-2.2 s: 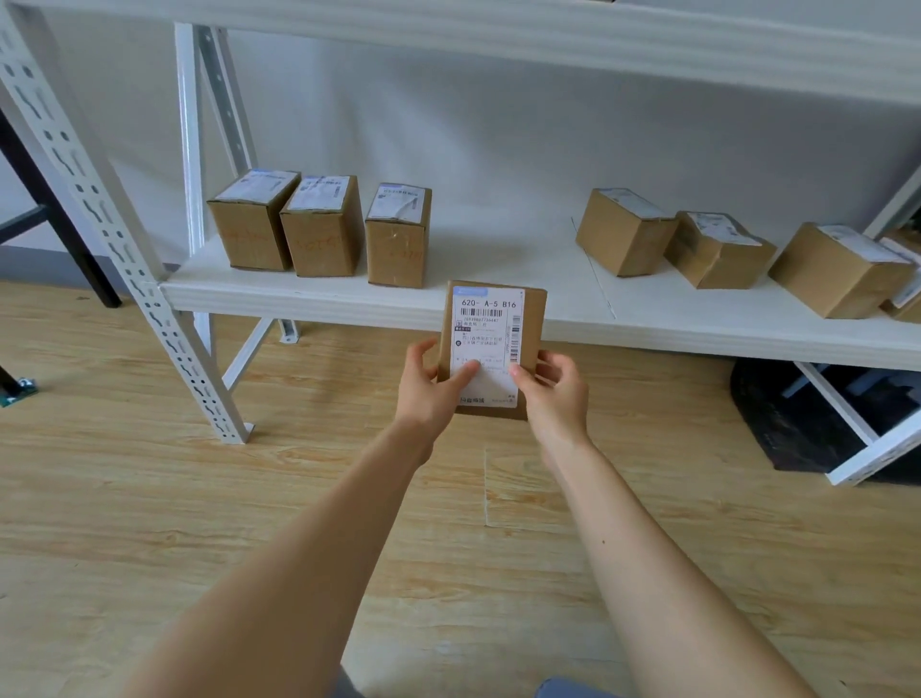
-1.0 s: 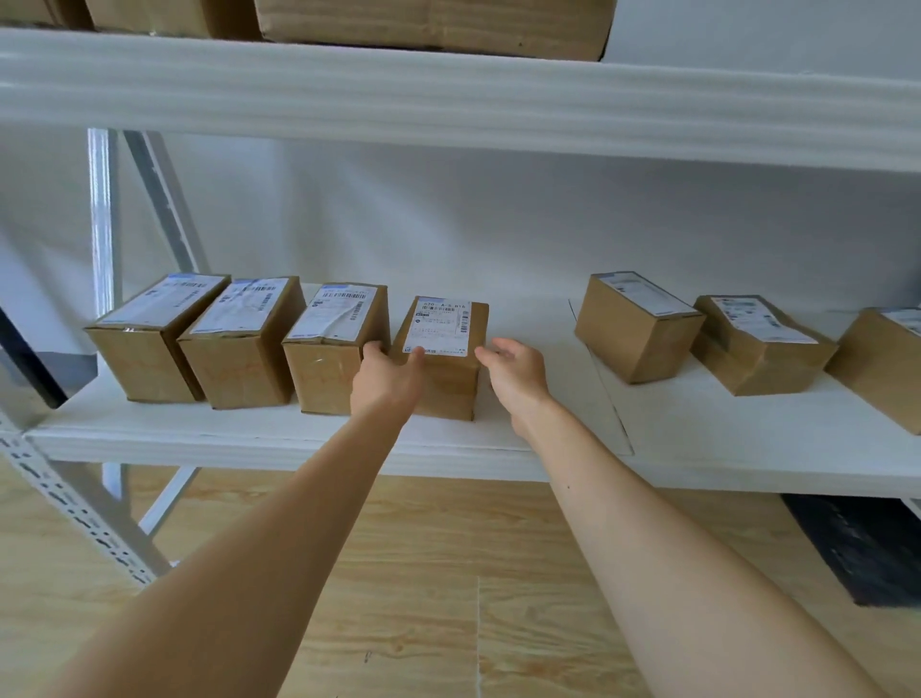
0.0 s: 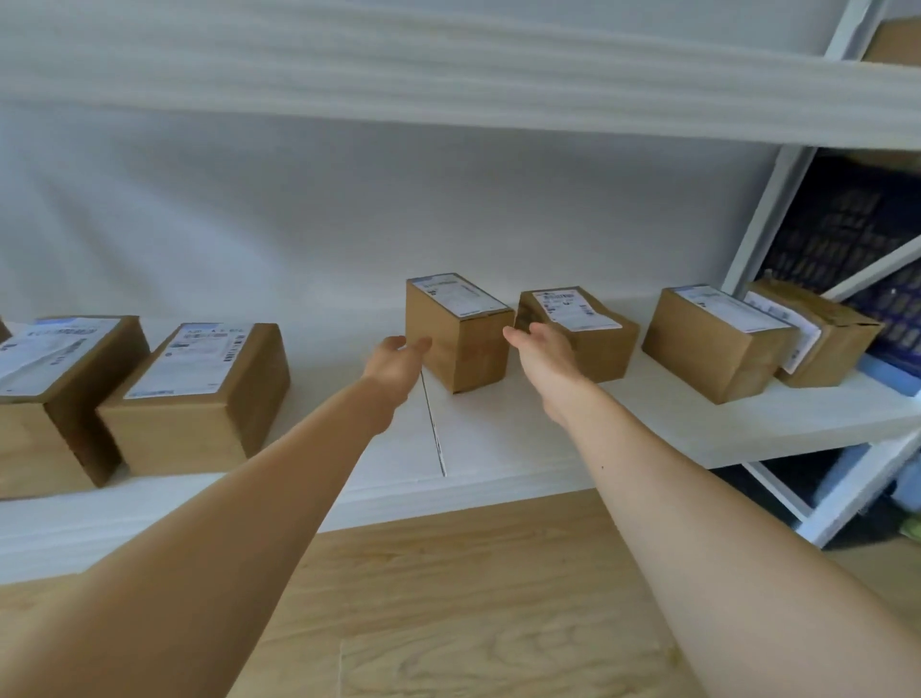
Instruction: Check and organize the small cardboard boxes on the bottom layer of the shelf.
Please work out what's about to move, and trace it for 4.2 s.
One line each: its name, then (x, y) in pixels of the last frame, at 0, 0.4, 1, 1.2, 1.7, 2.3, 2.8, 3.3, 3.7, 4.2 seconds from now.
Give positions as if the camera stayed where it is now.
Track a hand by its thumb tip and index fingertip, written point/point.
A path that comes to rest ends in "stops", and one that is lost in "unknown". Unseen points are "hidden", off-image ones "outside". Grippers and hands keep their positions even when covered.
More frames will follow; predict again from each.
small narrow taped cardboard box with white label: (459, 331) (463, 331) (442, 372) (386, 469) (354, 670) outside (357, 692) (363, 669) outside outside
left hand: (425, 335)/(405, 336) (445, 320)/(432, 307) (395, 361)/(407, 370) (309, 467)/(346, 467) (164, 665)/(312, 616) (236, 684)/(308, 647) outside/(306, 675) outside/(316, 678) outside/(312, 657) outside/(337, 641)
right hand: (507, 323)/(531, 320) (496, 315)/(498, 312) (485, 377)/(478, 371) (468, 443)/(423, 445) (438, 663)/(414, 609) outside/(409, 697) outside/(393, 691) outside/(419, 676) outside/(392, 696) (436, 688)/outside

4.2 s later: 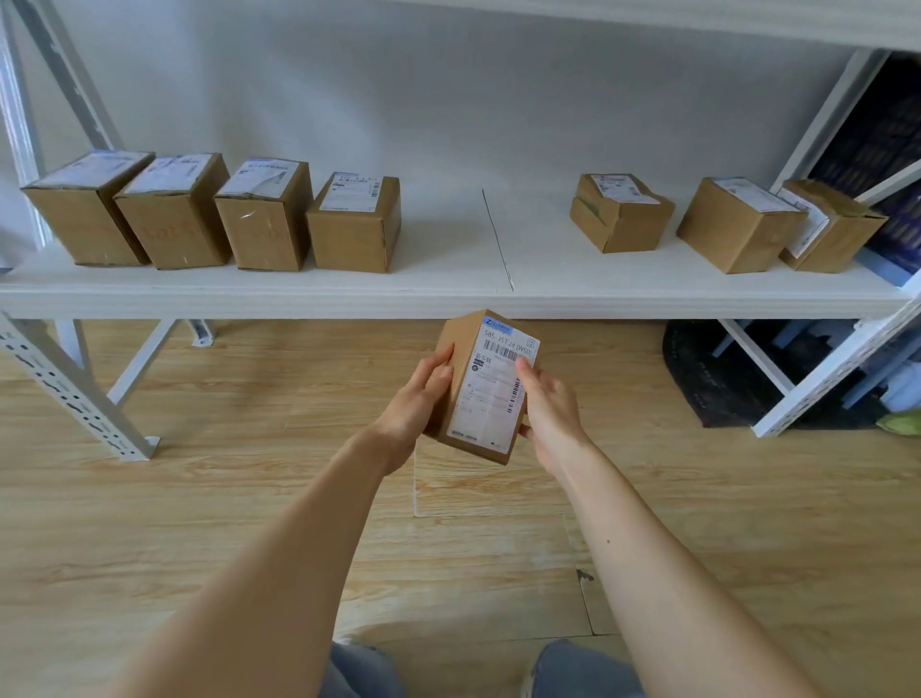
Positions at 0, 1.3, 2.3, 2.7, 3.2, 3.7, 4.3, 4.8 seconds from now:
left hand: (452, 362)/(458, 341) (426, 358)/(469, 373) (422, 354)/(445, 358) (440, 363)/(451, 366) (476, 371)/(464, 380) (483, 372)/(464, 379) (468, 374)/(432, 378) (478, 375)/(432, 397)
right hand: (514, 359)/(503, 379) (503, 327)/(498, 340) (505, 352)/(506, 361) (516, 362)/(533, 347) (486, 371)/(475, 378) (473, 372)/(469, 380) (484, 364)/(483, 384) (480, 377)/(484, 392)

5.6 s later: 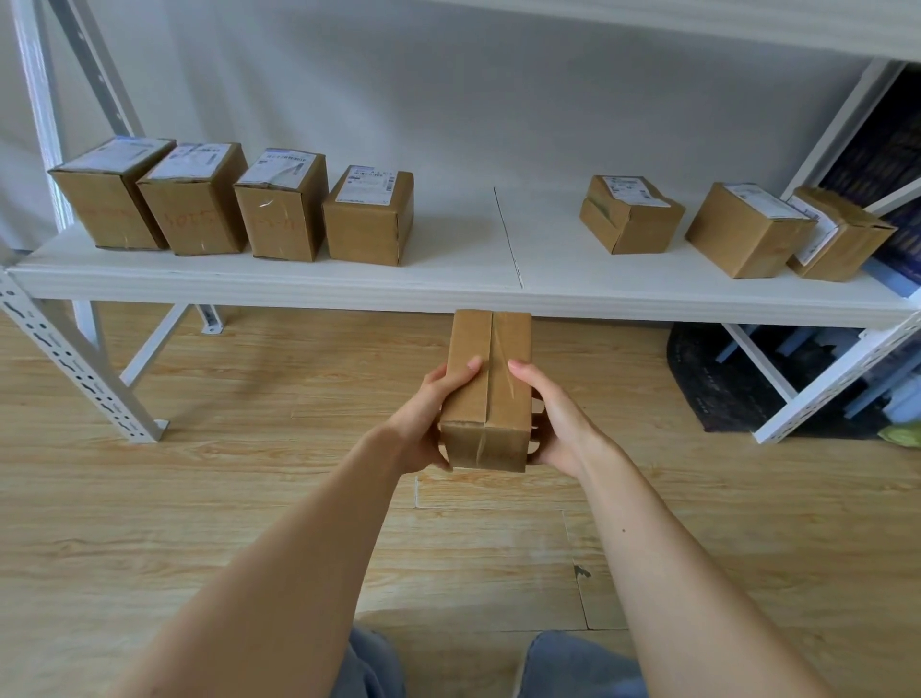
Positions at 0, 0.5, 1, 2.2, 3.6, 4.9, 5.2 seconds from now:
small narrow taped cardboard box with white label: (486, 389) (482, 385) (481, 385) (481, 387) (471, 373) (467, 362) (463, 351)
left hand: (488, 364)/(477, 383) (480, 361)/(487, 393) (464, 366)/(443, 358) (471, 365)/(461, 349) (463, 352)/(463, 393) (470, 367)/(438, 355) (438, 334)/(433, 348)
right hand: (500, 365)/(497, 387) (488, 363)/(485, 382) (524, 348)/(518, 365) (492, 361)/(489, 374) (486, 358)/(484, 372) (481, 362)/(488, 356) (500, 343)/(494, 362)

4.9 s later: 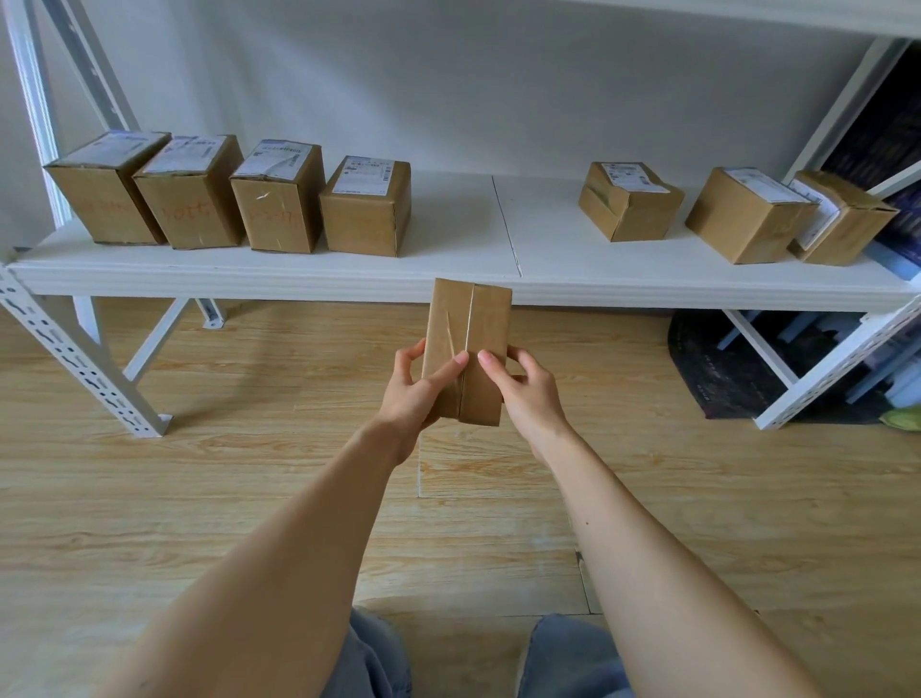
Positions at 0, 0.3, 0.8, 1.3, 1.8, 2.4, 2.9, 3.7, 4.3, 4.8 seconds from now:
small narrow taped cardboard box with white label: (466, 351) (463, 340) (472, 351) (476, 357) (485, 360) (485, 230) (462, 212) (455, 200) stops
left hand: (469, 355)/(437, 345) (437, 323)/(432, 338) (471, 356)/(445, 353) (443, 324)/(455, 353) (487, 374)/(455, 328) (479, 266)/(460, 259) (455, 195)/(436, 206) (463, 152)/(441, 123) (602, 173)/(579, 175) (621, 187)/(607, 189)
right hand: (481, 350)/(487, 344) (499, 331)/(494, 350) (482, 348)/(494, 335) (487, 350)/(489, 339) (498, 355)/(504, 343) (494, 255)/(508, 238) (475, 195)/(478, 196) (505, 163)/(513, 179) (678, 164)/(689, 171) (676, 187)/(675, 201)

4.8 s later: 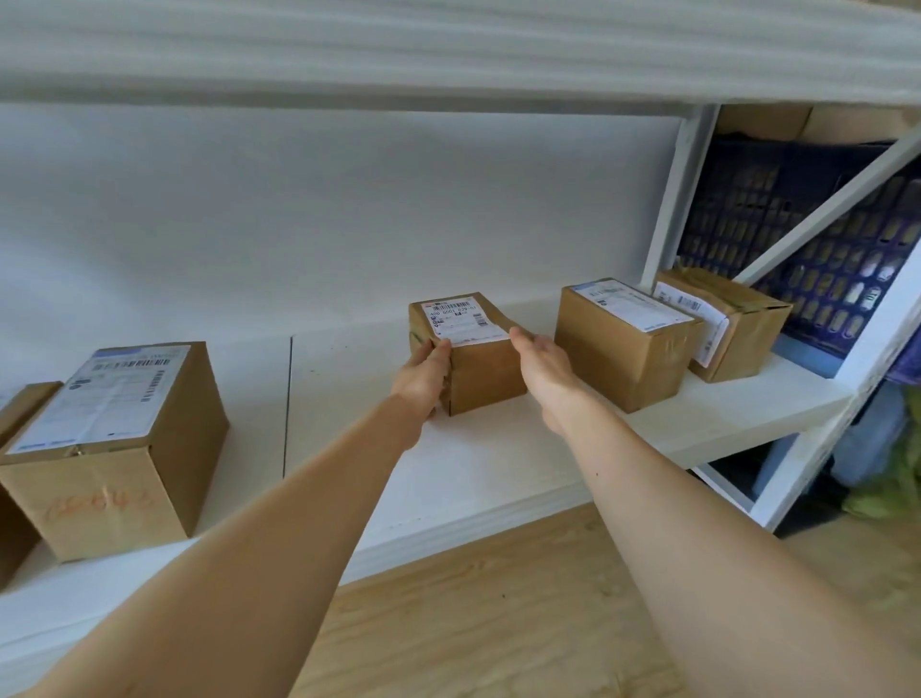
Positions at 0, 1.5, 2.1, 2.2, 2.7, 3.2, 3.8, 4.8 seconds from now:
small dented cardboard box with white label: (469, 351) outside outside outside outside outside outside outside
left hand: (444, 340)/(432, 339) outside outside outside outside outside outside outside
right hand: (518, 328)/(527, 338) outside outside outside outside outside outside outside

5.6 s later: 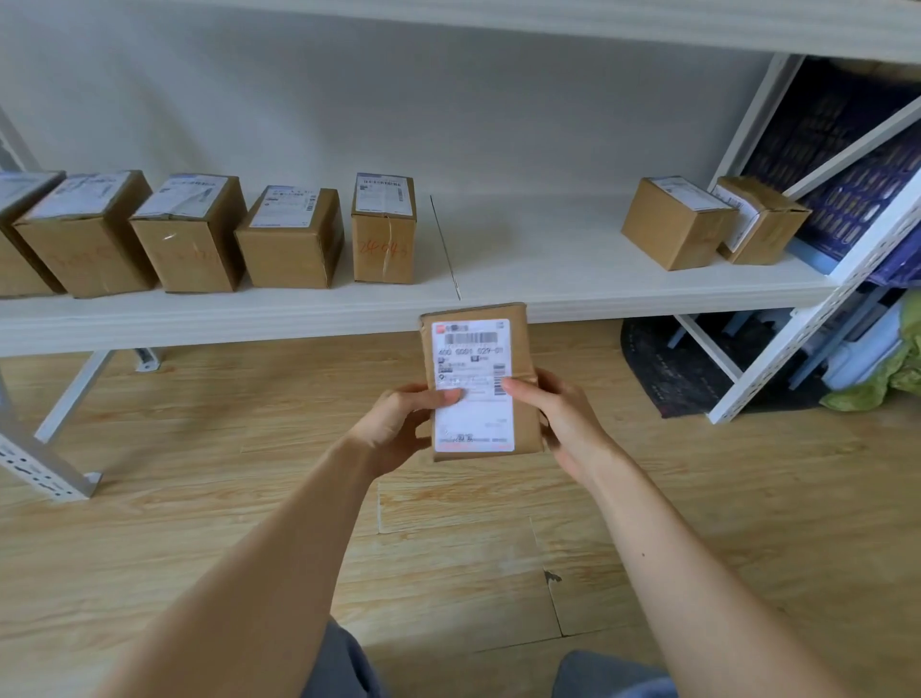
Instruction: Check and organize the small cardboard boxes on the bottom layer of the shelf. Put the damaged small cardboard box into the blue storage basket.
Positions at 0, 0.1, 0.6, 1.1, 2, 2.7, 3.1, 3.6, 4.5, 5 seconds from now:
small dented cardboard box with white label: (481, 381) (501, 380) (504, 392) (498, 388) (596, 235) outside outside outside outside outside
left hand: (465, 399)/(468, 391) (487, 386)/(462, 379) (483, 395)/(465, 388) (484, 396)/(478, 398) (594, 237)/(560, 269) outside outside outside outside outside
right hand: (501, 385)/(498, 371) (511, 386)/(502, 380) (508, 399)/(516, 386) (502, 387)/(510, 379) (614, 226)/(611, 236) outside outside outside outside outside

